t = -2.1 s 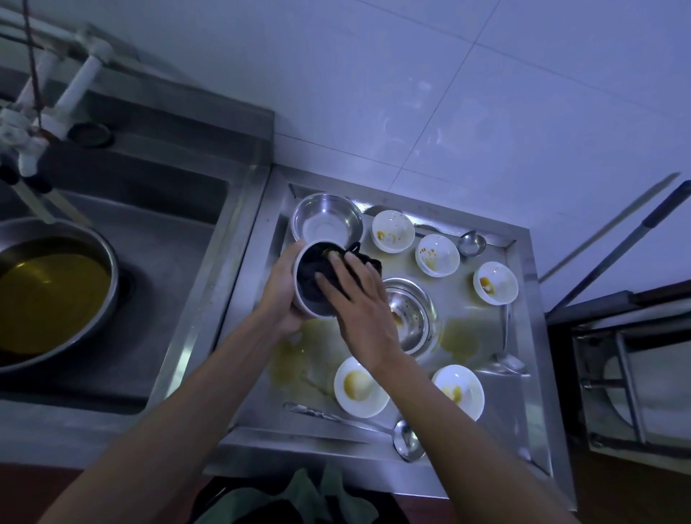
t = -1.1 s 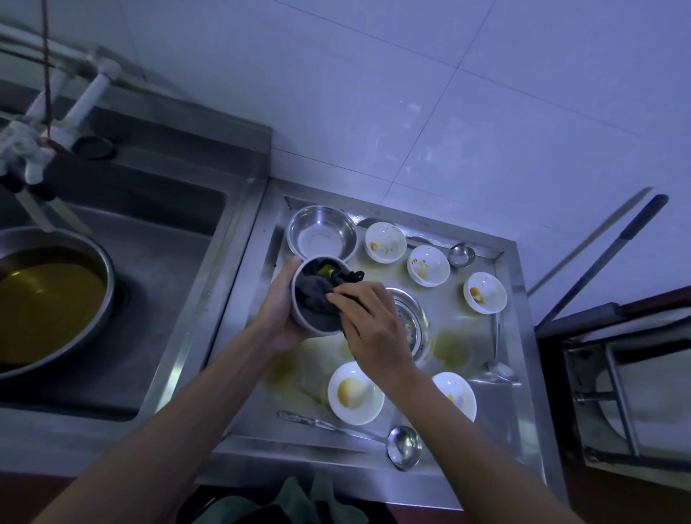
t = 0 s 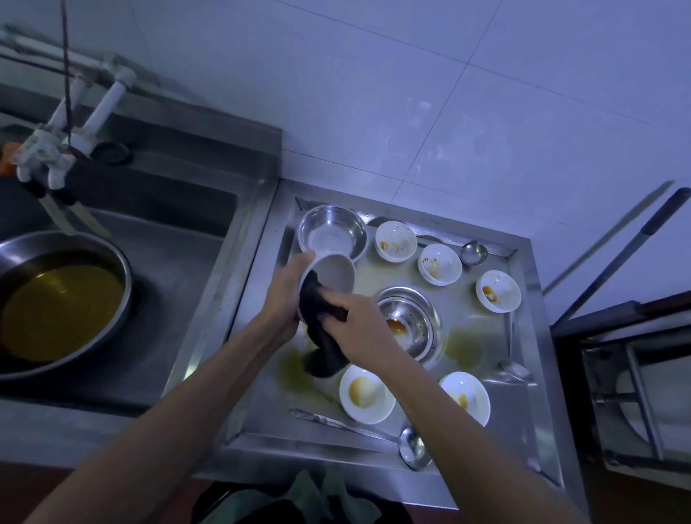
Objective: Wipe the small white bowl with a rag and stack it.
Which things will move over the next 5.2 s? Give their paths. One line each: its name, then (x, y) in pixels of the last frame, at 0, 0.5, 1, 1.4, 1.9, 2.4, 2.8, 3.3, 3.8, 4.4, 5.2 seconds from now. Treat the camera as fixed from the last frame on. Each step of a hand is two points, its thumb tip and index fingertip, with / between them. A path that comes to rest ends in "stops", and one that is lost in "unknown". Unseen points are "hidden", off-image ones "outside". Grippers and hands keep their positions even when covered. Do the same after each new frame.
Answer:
dark rag: (321, 327) (324, 324) (330, 276) (327, 285) (332, 314) (331, 307) (367, 305) (393, 294) (391, 286) (410, 291) (475, 296)
small white bowl: (327, 283) (327, 293) (327, 294) (326, 295) (333, 280) (333, 272) (320, 258) (338, 234) (335, 239) stops
left hand: (316, 250)/(328, 266) (315, 262)/(329, 277) (318, 260)/(344, 272) (323, 259)/(348, 272) (321, 251)/(342, 265) (317, 245)/(335, 259) (307, 234)/(321, 242) (335, 212)/(332, 212) (329, 220)/(330, 225) (323, 233)/(319, 217) (394, 258)/(394, 253)
right hand: (326, 317)/(304, 298) (331, 319)/(314, 296) (348, 306)/(333, 285) (337, 290)/(326, 280) (346, 302)/(323, 289) (342, 302)/(320, 281) (384, 300)/(368, 297) (408, 297)/(398, 279) (403, 287)/(394, 269) (419, 293)/(413, 274) (481, 298)/(490, 268)

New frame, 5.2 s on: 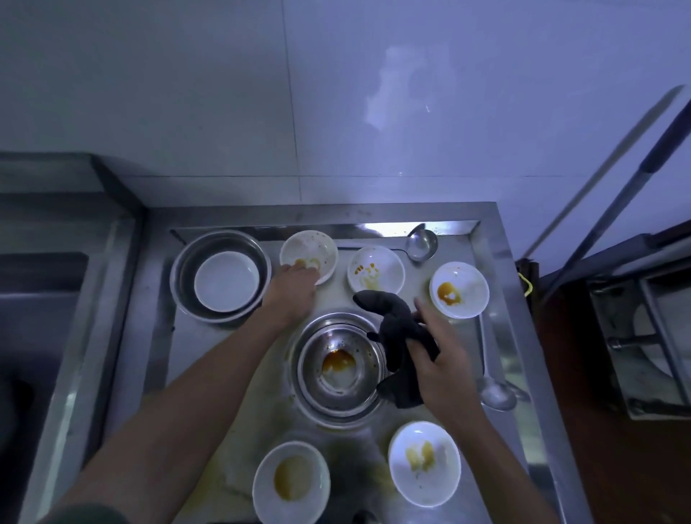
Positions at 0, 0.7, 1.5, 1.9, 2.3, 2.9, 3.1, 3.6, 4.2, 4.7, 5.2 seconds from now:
dark rag: (399, 344) (235, 358) (199, 377) (207, 383) (224, 397) (313, 452) (256, 471) (270, 475) (252, 507) (278, 472) (217, 505)
small white bowl: (309, 256) (228, 358) (172, 396) (198, 404) (188, 396) (255, 499) (250, 495) outside (210, 494) (231, 499) (159, 500)
left hand: (310, 284)/(313, 274) (255, 382)/(260, 368) (165, 389)/(185, 385) (189, 377)/(205, 382) (205, 410)/(231, 372) (220, 505)/(247, 475) (243, 488)/(264, 463) outside/(306, 519) (204, 494)/(231, 460) (213, 507)/(233, 468) (187, 484)/(232, 456)
right hand: (411, 341)/(413, 300) (242, 374)/(229, 328) (206, 349)/(178, 339) (208, 428)/(215, 376) (219, 452)/(224, 376) (313, 424)/(285, 416) (281, 488)/(231, 453) (291, 468)/(246, 470) outside/(247, 469) (274, 468)/(237, 440) outside/(208, 519)

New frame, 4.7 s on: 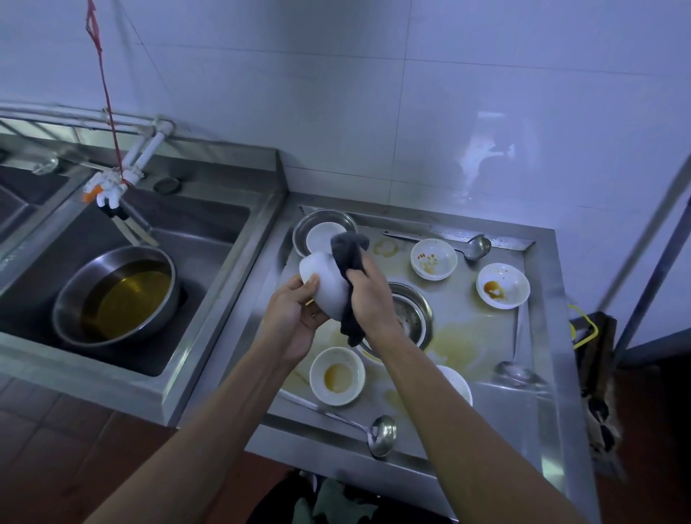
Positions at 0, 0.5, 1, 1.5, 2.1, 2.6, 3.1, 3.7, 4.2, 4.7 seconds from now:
dark rag: (349, 276) (318, 278) (351, 308) (355, 302) (365, 312) (348, 320) (303, 301) (312, 298) (298, 333) (296, 293)
small white bowl: (323, 284) (291, 275) (310, 282) (321, 289) (336, 287) (306, 297) (294, 309) (304, 315) (290, 295) (286, 313)
left hand: (316, 276)/(328, 269) (305, 270)/(327, 269) (293, 278)/(304, 270) (330, 316)/(321, 319) (332, 315)/(324, 268) (261, 287)/(307, 280) (272, 284)/(315, 283) (288, 279)/(324, 291) (275, 269)/(292, 276) (272, 279)/(306, 290)
right hand: (348, 273)/(335, 249) (324, 314)/(313, 282) (360, 302)/(350, 273) (343, 268)/(346, 259) (364, 297)/(371, 272) (335, 303)/(342, 279) (311, 321)/(292, 293) (316, 322)/(295, 313) (291, 312)/(282, 279) (305, 321)/(282, 304)

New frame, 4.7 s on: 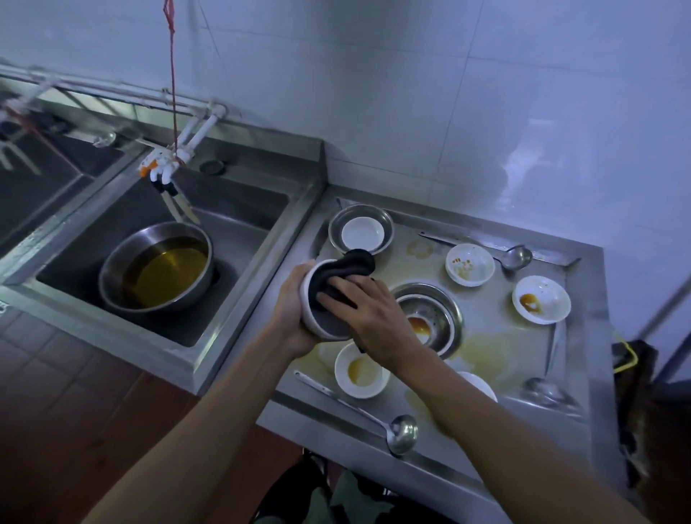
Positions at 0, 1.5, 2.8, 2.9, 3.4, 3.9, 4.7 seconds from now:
dark rag: (338, 281) (345, 284) (345, 278) (352, 275) (361, 275) (362, 293) (343, 286)
small white bowl: (326, 300) (339, 288) (345, 312) (345, 311) (352, 305) (356, 299) (336, 290)
left hand: (316, 265)/(347, 279) (331, 256)/(346, 267) (338, 279)/(366, 284) (337, 281)/(366, 285) (350, 271)/(376, 277) (353, 268)/(376, 274) (327, 262)/(350, 271)
right hand: (343, 310)/(323, 290) (347, 307)/(336, 277) (355, 302)/(347, 276) (360, 303)/(352, 273) (370, 289)/(359, 268) (367, 293)/(358, 274) (355, 306)/(340, 290)

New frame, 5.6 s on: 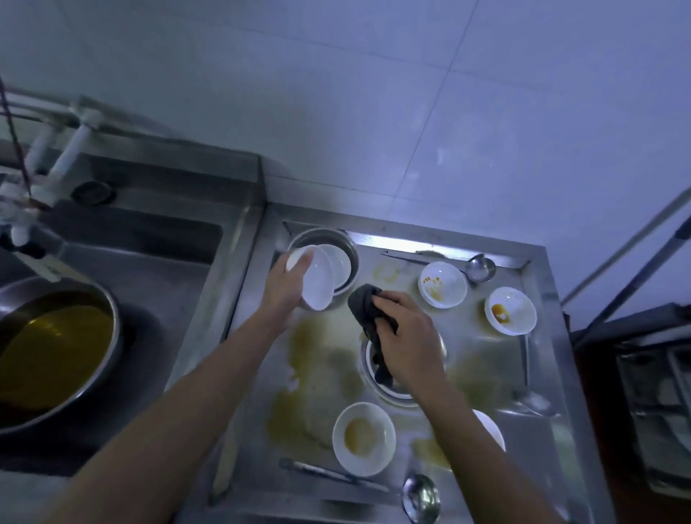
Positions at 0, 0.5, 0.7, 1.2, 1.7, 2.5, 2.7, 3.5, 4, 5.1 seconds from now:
dark rag: (370, 322) (369, 318) (371, 322) (374, 343) (414, 394) (447, 459) (433, 456) (355, 393) (331, 358) (376, 389)
small white bowl: (312, 277) (328, 264) (329, 266) (332, 263) stops
small white bowl: (364, 439) (364, 439) (364, 439) (364, 439) (365, 438) (366, 428) (378, 419) (336, 416) (315, 382) (329, 337)
left hand: (309, 252)/(305, 255) (316, 242)/(319, 240) (314, 243)/(320, 241) (324, 249)/(316, 239) (362, 438)/(367, 434) (374, 459)/(369, 459) (393, 440)/(392, 445) (349, 425)/(338, 424) (313, 401)/(323, 395) (314, 347)/(327, 331)
right hand: (384, 316)/(372, 296) (381, 316)/(373, 298) (382, 320)/(373, 302) (387, 340)/(376, 321) (424, 391)/(418, 368) (457, 455)/(447, 424) (446, 452)/(430, 424) (364, 401)/(354, 362) (336, 361)/(328, 325) (384, 402)/(378, 346)

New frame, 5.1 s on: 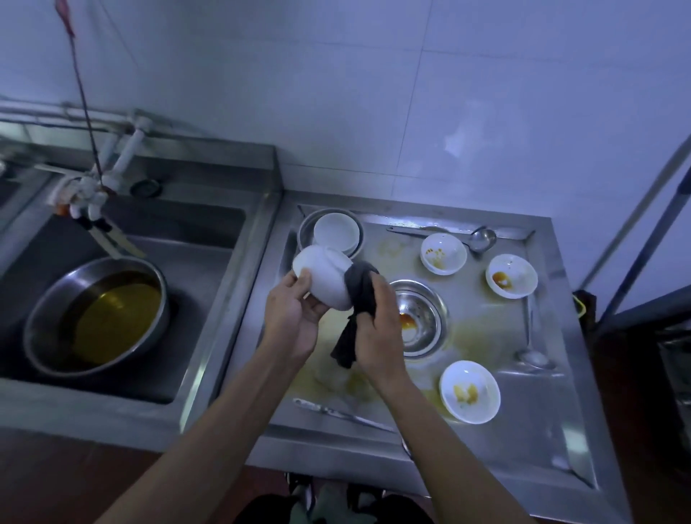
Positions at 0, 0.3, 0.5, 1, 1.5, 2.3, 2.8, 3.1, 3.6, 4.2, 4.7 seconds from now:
dark rag: (357, 308) (373, 299) (359, 290) (372, 287) (387, 293) (368, 292) (350, 292) (379, 326) (389, 318) (392, 335) (374, 344)
small white bowl: (324, 277) (345, 294) (340, 283) (355, 312) (375, 317) (358, 303) (333, 281) (348, 294) (372, 310) (368, 298) (341, 309)
left hand: (306, 273)/(318, 265) (330, 285)/(334, 276) (327, 274)/(332, 265) (336, 298)/(342, 288) (368, 308)/(354, 290) (340, 295)/(351, 278) (318, 284)/(333, 272) (303, 287)/(318, 271) (361, 321)/(349, 332) (362, 338)/(376, 310) (283, 293)/(325, 289)
right hand: (364, 318)/(359, 274) (380, 296)/(367, 257) (371, 300)/(358, 257) (387, 306)/(368, 279) (393, 281)/(376, 244) (379, 295)/(372, 248) (366, 322)/(343, 280) (392, 319)/(393, 266) (379, 287)/(380, 256) (392, 309)/(391, 288) (372, 315)/(368, 296)

